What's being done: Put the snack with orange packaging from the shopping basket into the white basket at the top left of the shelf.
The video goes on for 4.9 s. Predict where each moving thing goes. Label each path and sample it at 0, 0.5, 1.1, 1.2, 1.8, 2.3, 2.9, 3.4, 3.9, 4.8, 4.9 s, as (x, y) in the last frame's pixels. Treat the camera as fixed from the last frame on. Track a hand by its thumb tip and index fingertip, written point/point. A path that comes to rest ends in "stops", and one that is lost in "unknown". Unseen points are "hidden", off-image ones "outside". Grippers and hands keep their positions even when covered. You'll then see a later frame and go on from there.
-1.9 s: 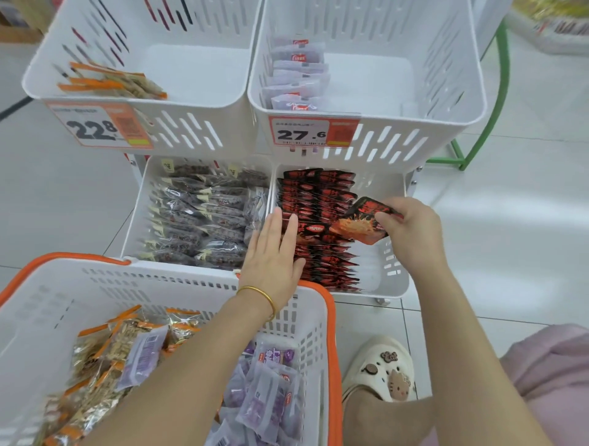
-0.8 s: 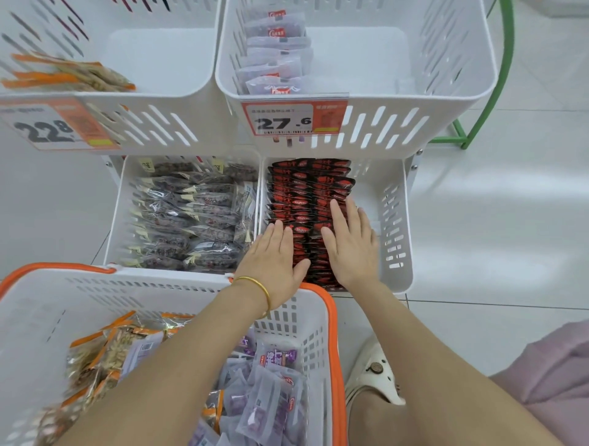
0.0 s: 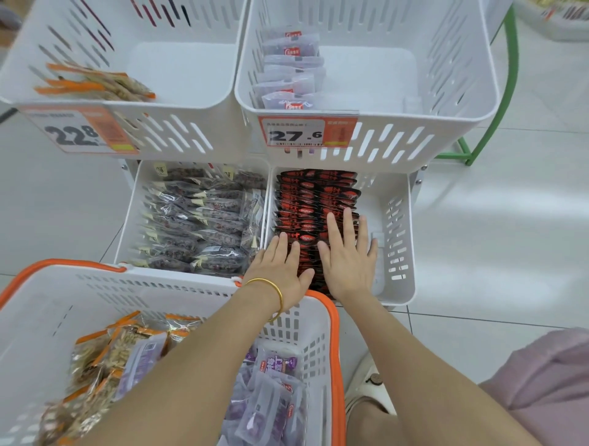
red and black snack packet: hidden outside outside outside outside (46, 445) (69, 429) (61, 402) (103, 371) (282, 222) (281, 213)
red and black snack packet: hidden outside outside outside outside outside outside (158, 417) (156, 385) (309, 228) (314, 223)
left hand: (310, 266)/(296, 237) (87, 365)/(78, 306) outside outside outside/(0, 428) (34, 435)/(12, 440) (46, 422)/(43, 413) (26, 396)/(36, 395) (124, 391)/(98, 359) (274, 269)/(252, 224) (275, 265)/(252, 219)
right hand: (324, 241)/(333, 213) (189, 284)/(185, 256) outside outside (44, 429)/outside outside outside (147, 379)/(148, 403) (158, 351)/(164, 323) (307, 213)/(300, 206) (313, 204)/(306, 198)

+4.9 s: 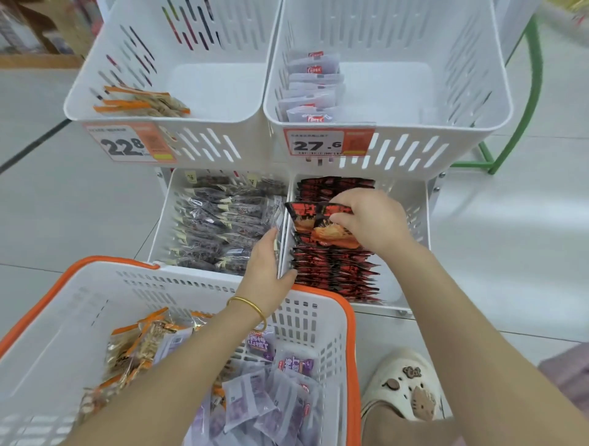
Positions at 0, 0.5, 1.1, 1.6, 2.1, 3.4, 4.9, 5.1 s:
red and black snack packet: (302, 217) (299, 237) hidden hidden hidden hidden hidden hidden
red and black snack packet: (333, 227) (324, 243) (359, 233) hidden hidden hidden hidden hidden
purple snack packet: hidden hidden hidden hidden hidden hidden (184, 420) (195, 395)
purple snack packet: hidden hidden hidden hidden hidden hidden (240, 398) (238, 378)
left hand: (295, 266)/(275, 222) (300, 270)/(280, 227) (309, 268)/(290, 223) (325, 252)/(313, 215) (323, 227)/(314, 199) (312, 197)/(300, 179) (166, 415)/(170, 374) (203, 425)/(216, 386)
right hand: (333, 209)/(325, 203) (325, 234)/(314, 218) (374, 226)/(363, 226) (354, 247)/(353, 214) (353, 223)/(362, 200) (358, 225)/(371, 204) (237, 421)/(232, 384) (246, 352)/(252, 365)

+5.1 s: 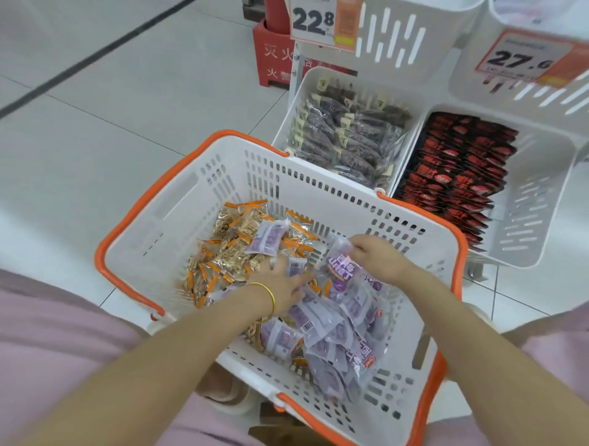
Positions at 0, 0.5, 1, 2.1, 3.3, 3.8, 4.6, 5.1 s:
purple snack packet: (294, 268) (296, 257) (317, 232) (453, 86) outside hidden hidden hidden
purple snack packet: (339, 265) (353, 251) (370, 231) (485, 111) outside hidden hidden hidden
purple snack packet: hidden hidden hidden hidden hidden (346, 306) (332, 324) (339, 299)
purple snack packet: hidden hidden hidden hidden hidden hidden (350, 291) (374, 258)
left hand: (298, 291)/(309, 270) (297, 256)/(302, 233) (316, 235)/(327, 205) (491, 134)/(499, 25) outside (378, 179)/(380, 147) (329, 344)/(327, 294) (313, 264)/(321, 263)
right hand: (349, 248)/(357, 258) (359, 226)/(352, 234) (373, 196)/(374, 206) (516, 67)/(512, 43) outside (459, 128)/(450, 104) (366, 308)/(367, 294) (384, 257)/(383, 234)

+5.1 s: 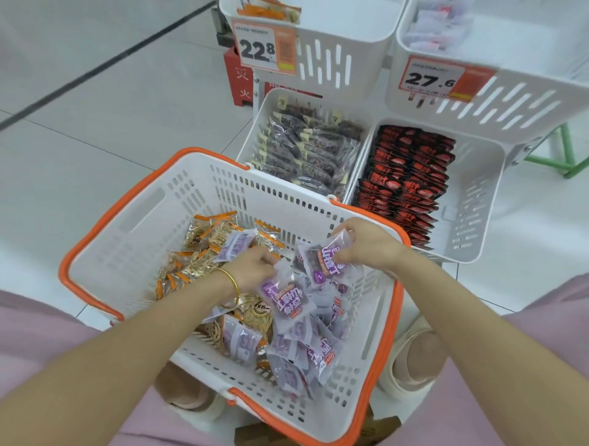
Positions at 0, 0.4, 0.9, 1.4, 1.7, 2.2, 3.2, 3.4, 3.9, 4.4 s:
purple snack packet: (286, 297) (280, 235) (279, 131) (308, 101) (391, 17) outside hidden hidden hidden hidden
purple snack packet: (326, 259) (341, 239) (318, 172) (338, 146) (397, 85) (558, 12) hidden hidden hidden hidden
purple snack packet: (236, 245) (236, 245) (236, 245) (236, 245) (236, 245) hidden hidden hidden (245, 235) (244, 220)
purple snack packet: (307, 257) (307, 257) (307, 257) (307, 257) (307, 257) (307, 257) (307, 257) (307, 257) (301, 256) (292, 231)
left hand: (271, 268)/(278, 266) (275, 199)/(281, 197) (259, 155)/(261, 154) (336, 151)/(308, 128) (405, 99)/(371, 72) (461, 33)/outside (292, 203)/(298, 170) (260, 221)/(265, 192) (253, 244)/(231, 226) (241, 213)/(243, 211)
right hand: (334, 258)/(335, 237) (332, 229)/(329, 214) (331, 154)/(326, 148) (341, 122)/(349, 113) (400, 74)/(404, 29) (550, 21)/outside (350, 162)/(340, 154) (315, 241)/(311, 234) (310, 260)/(305, 244) (302, 221)/(304, 209)

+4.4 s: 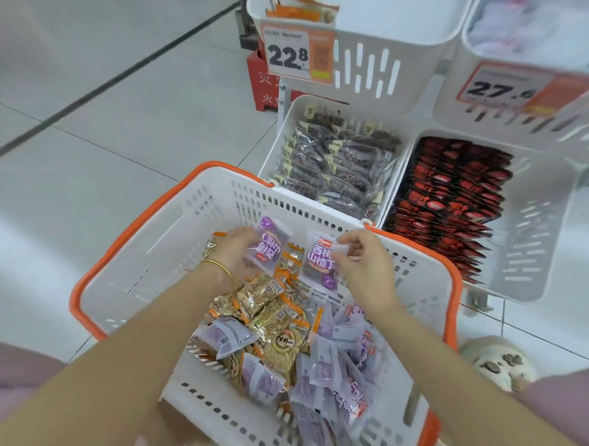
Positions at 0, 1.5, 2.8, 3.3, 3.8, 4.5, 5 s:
purple snack packet: (268, 245) (364, 108) outside outside hidden hidden hidden
purple snack packet: (322, 260) (389, 173) outside outside hidden hidden hidden
left hand: (264, 236)/(266, 233) (382, 180)/(365, 116) (552, 104)/outside (544, 111)/(567, 4) (281, 264)/(282, 221) (285, 325)/(297, 283) (316, 332)/(326, 292)
right hand: (334, 250)/(337, 237) (399, 127)/(420, 54) outside outside (340, 247)/(331, 231) (348, 332)/(352, 329) (346, 341)/(350, 335)

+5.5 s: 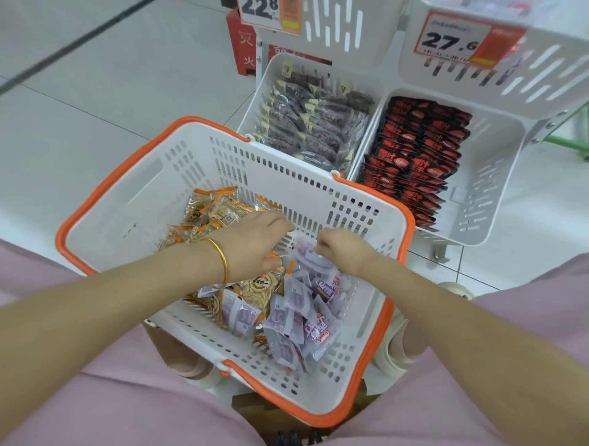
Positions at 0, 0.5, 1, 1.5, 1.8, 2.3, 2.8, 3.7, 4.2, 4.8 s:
purple snack packet: (310, 254) (280, 217) (260, 211) (268, 202) (275, 196) (295, 153) (400, 37) outside hidden hidden
purple snack packet: hidden (302, 273) (298, 287) (313, 220) (320, 202) (334, 166) (429, 74) outside hidden hidden
left hand: (286, 257)/(298, 218) (272, 225)/(273, 204) (266, 224)/(272, 210) (264, 212)/(263, 191) (276, 193)/(270, 158) (311, 174)/(297, 139) (427, 97)/(410, 23) outside (246, 206)/(248, 192) (212, 251)/(215, 225)
right hand: (317, 243)/(325, 249) (306, 213)/(299, 225) (315, 275)/(309, 278) (312, 208)/(315, 205) (312, 184)/(313, 181) (333, 129)/(329, 134) (446, 58)/outside outside (297, 198)/(286, 184) (248, 288)/(265, 292)

